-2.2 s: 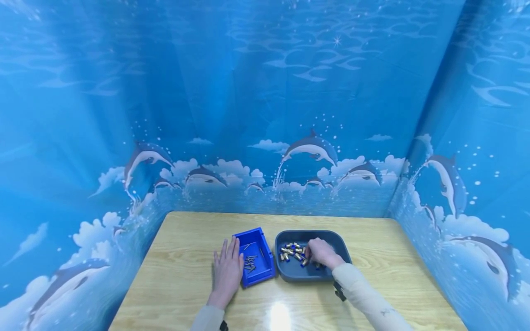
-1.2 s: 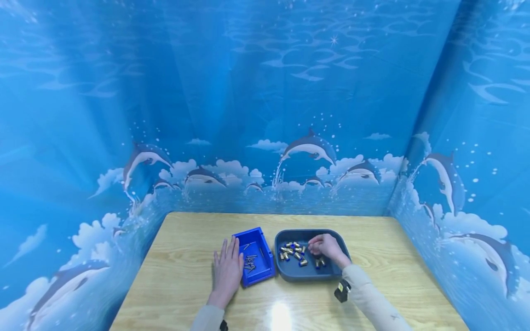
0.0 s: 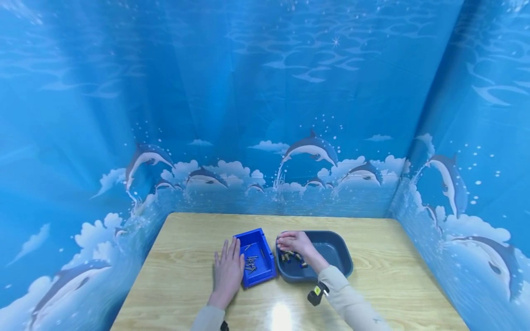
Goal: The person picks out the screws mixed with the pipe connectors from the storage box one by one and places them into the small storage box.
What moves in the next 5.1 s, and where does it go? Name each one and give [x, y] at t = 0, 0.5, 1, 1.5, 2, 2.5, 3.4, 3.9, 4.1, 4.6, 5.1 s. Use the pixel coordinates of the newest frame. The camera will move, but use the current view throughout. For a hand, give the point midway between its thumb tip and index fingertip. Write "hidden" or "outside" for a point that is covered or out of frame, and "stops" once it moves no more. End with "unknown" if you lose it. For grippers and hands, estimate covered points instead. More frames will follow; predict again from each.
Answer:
small dark metal screw: [278, 243] [254, 248] [247, 261] hidden hidden hidden hidden hidden hidden hidden hidden
small dark metal screw: hidden hidden hidden hidden hidden hidden hidden [305, 257] [304, 254] [299, 250] [289, 246]
right hand: [278, 239] [253, 248] [247, 262] [248, 267] [250, 249] [282, 240] [307, 257] [308, 258] [306, 255] [301, 251] [290, 246]

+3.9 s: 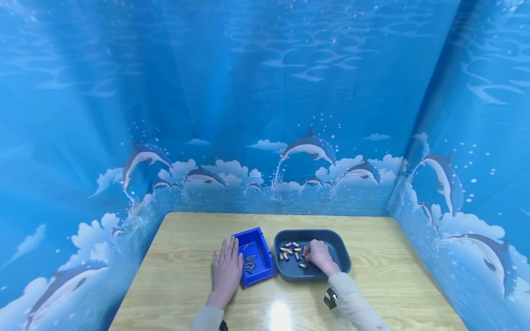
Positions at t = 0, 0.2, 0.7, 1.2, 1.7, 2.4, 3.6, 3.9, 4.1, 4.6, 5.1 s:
small dark metal screw: [303, 256] [302, 253] [297, 249] [287, 245] [264, 242] [249, 253] hidden hidden hidden hidden hidden
right hand: [307, 257] [304, 254] [299, 250] [289, 245] [264, 242] [250, 256] [262, 237] [283, 238] [292, 243] [300, 256] [297, 260]

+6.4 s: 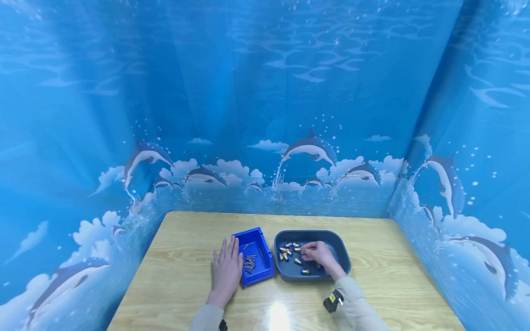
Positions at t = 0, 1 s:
small dark metal screw: [301, 251] [260, 242]
right hand: [302, 251] [258, 242]

